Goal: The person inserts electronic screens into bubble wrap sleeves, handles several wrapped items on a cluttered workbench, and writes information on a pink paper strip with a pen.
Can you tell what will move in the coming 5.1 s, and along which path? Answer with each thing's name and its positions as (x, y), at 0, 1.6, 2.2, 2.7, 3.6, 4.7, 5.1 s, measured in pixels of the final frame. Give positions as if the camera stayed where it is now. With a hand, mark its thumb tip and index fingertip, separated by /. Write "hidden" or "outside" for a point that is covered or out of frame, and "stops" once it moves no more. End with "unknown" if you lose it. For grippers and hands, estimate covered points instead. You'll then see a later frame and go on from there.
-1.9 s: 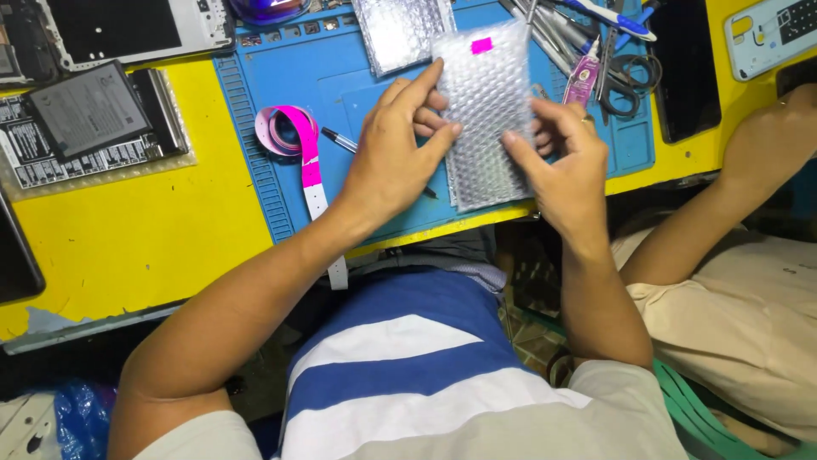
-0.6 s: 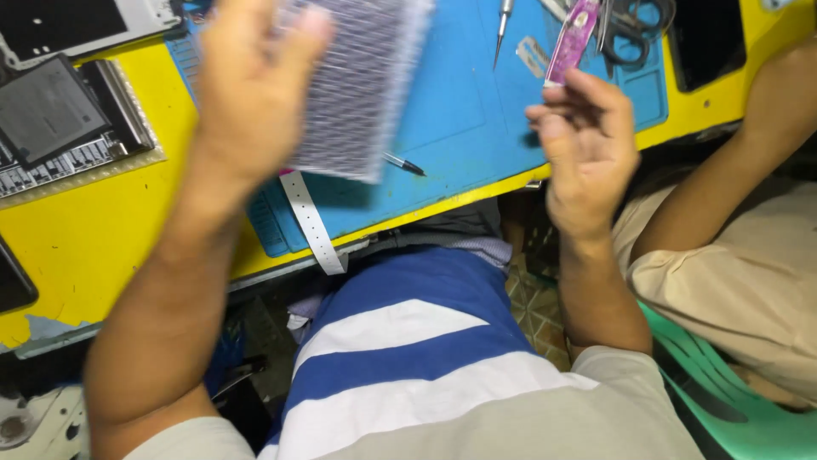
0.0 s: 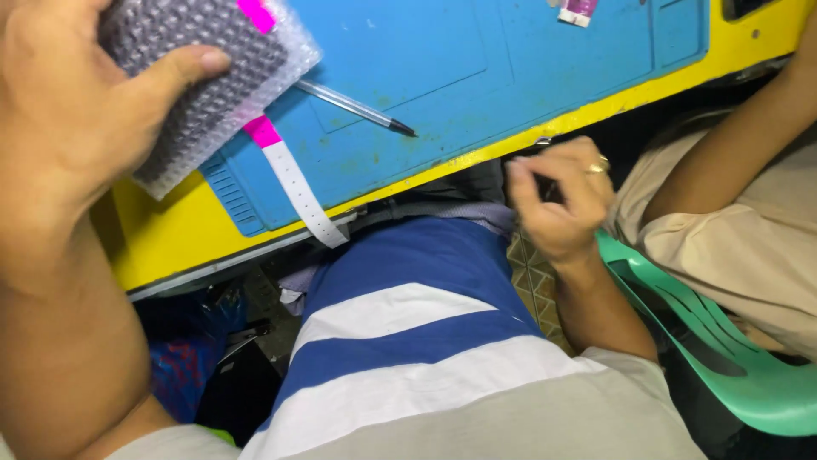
bubble-wrapped screen with pink sticker: (198, 79) (122, 214) (410, 215) (413, 211) (433, 218) (412, 232) (409, 234)
left hand: (214, 42)/outside (98, 245)/(109, 221) (398, 191)/(404, 164) (402, 191)/(408, 170) (431, 200)/(438, 177) (414, 216)/(435, 197) (409, 221)/(426, 196)
right hand: (511, 156)/(519, 161) (508, 139)/(551, 97) (549, 132)/(558, 123) (559, 139)/(560, 139) (550, 150)/(542, 150) (453, 219)/(459, 211) (448, 215)/(457, 213)

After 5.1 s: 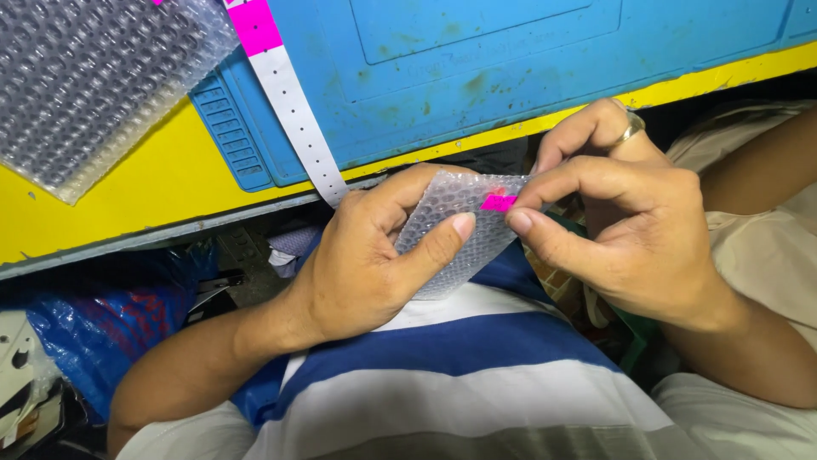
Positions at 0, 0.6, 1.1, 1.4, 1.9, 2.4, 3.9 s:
bubble-wrapped screen with pink sticker: (457, 233) (457, 235) (460, 231) (475, 222) (463, 224) (456, 217) (568, 67)
left hand: (467, 221)/(486, 187) (474, 220)/(487, 191) (481, 225)/(486, 201) (500, 239)/(508, 202) (479, 230)/(484, 201) (473, 224)/(479, 192) (400, 138)/(402, 56)
right hand: (509, 214)/(520, 212) (506, 219)/(519, 214) (511, 221)/(531, 214) (529, 219)/(548, 217) (521, 226)/(537, 219) (510, 206)/(529, 205) (575, 135)/(595, 103)

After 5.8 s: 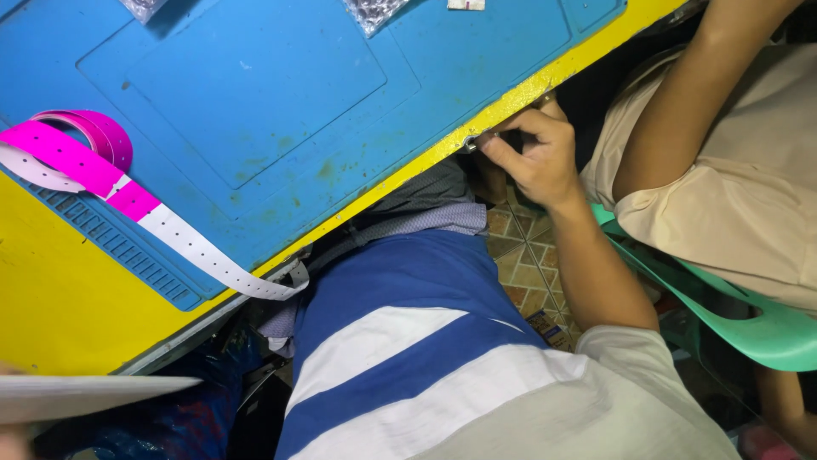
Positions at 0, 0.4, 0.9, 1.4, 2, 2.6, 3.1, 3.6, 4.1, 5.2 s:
bubble-wrapped screen with pink sticker: (83, 396) (326, 287) (358, 273) (369, 269) (343, 288) (306, 299) (298, 298) (311, 293) (298, 288) (281, 309)
left hand: (55, 362)/(55, 373) (304, 279)/(300, 250) (339, 261)/(341, 235) (347, 258)/(355, 233) (353, 267)/(366, 241) (322, 281)/(340, 251) (305, 284)/(337, 249) (321, 272)/(343, 249) (318, 280)/(329, 253) (277, 281)/(323, 258)
right hand: (480, 134)/(488, 130) (496, 137)/(495, 148) (498, 164)/(498, 168) (492, 143)/(485, 148) (439, 260)/(441, 253) (363, 270)/(368, 264) (362, 269)/(364, 263) (363, 268)/(370, 262) (350, 260)/(366, 254) (343, 281)/(350, 275)

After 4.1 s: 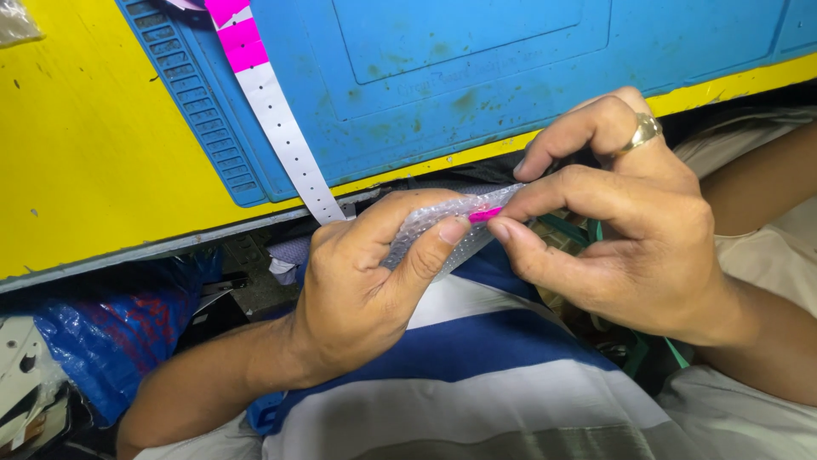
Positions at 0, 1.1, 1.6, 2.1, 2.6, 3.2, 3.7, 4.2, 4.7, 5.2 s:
bubble-wrapped screen with pink sticker: outside outside outside outside outside outside outside outside (534, 9) outside
bubble-wrapped screen with pink sticker: (444, 233) (422, 249) (418, 250) (422, 235) (420, 230) (427, 232) (407, 272) (360, 54) (472, 35) hidden
left hand: (454, 229)/(460, 202) (418, 216)/(452, 205) (431, 227)/(455, 204) (428, 227)/(436, 200) (427, 235)/(433, 204) (419, 236)/(424, 201) (407, 244)/(427, 203) (332, 122)/(312, 1) (420, 115)/outside outside
right hand: (488, 218)/(511, 218) (471, 239)/(484, 235) (468, 234)/(482, 231) (466, 222)/(479, 217) (457, 217)/(475, 212) (446, 233)/(517, 182) outside outside (466, 76)/(482, 27) (509, 27)/outside

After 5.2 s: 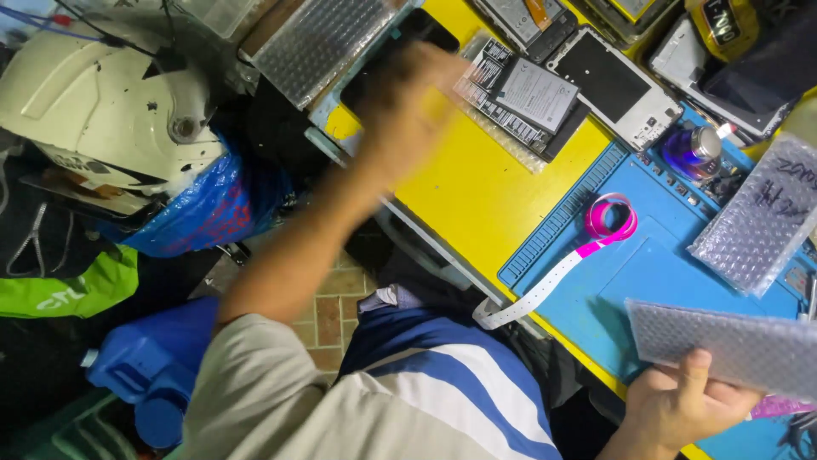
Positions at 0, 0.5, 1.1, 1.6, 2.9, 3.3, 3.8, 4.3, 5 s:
bubble-wrapped screen with pink sticker: (728, 348) (691, 295) (662, 289) (646, 283) hidden hidden hidden hidden hidden
dark bubble-wrapped screen with pink sticker: (319, 41) (333, 46) (398, 113) (441, 303) (416, 276) (523, 343) (541, 360) (537, 364) (555, 380)
left hand: (468, 100)/(472, 76) (338, 28)/outside (381, 122)/(367, 100) (438, 299)/(419, 293) (431, 263)/(440, 245) (562, 331)/(564, 320) (590, 358)/(588, 347) (584, 363)/(580, 352) (605, 378)/(604, 369)
right hand: (702, 347)/(759, 348) (664, 323)/(704, 293) (643, 324)/(676, 295) (628, 315)/(667, 288) (562, 355)/(556, 355) (652, 438)/(674, 438) (654, 431)/(658, 435) (657, 450)/(648, 451) (628, 434)/(618, 427)

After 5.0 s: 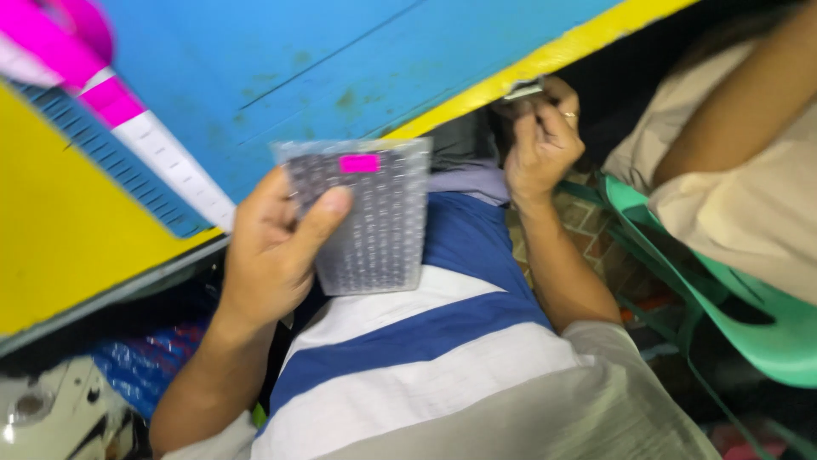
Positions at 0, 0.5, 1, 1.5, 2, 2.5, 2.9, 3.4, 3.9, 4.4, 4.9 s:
dark bubble-wrapped screen with pink sticker: (361, 217) (347, 243) (321, 248) (321, 250) (326, 253) (319, 250) (317, 249) (307, 272) (248, 277) outside outside
left hand: (337, 197)/(346, 168) (342, 227)/(362, 195) (317, 237)/(342, 204) (306, 239)/(343, 210) (328, 236)/(347, 216) (334, 247)/(339, 219) (333, 252)/(333, 223) (285, 255)/(312, 224) (119, 308)/(171, 256) outside outside
right hand: (522, 104)/(516, 104) (440, 228)/(445, 219) (370, 227)/(374, 216) (367, 235)/(373, 227) (368, 238)/(376, 231) (357, 231)/(368, 226) (354, 233)/(367, 228) (384, 198)/(424, 198) (325, 267)/(324, 226) (197, 300)/(174, 280) (249, 261)/(242, 261)

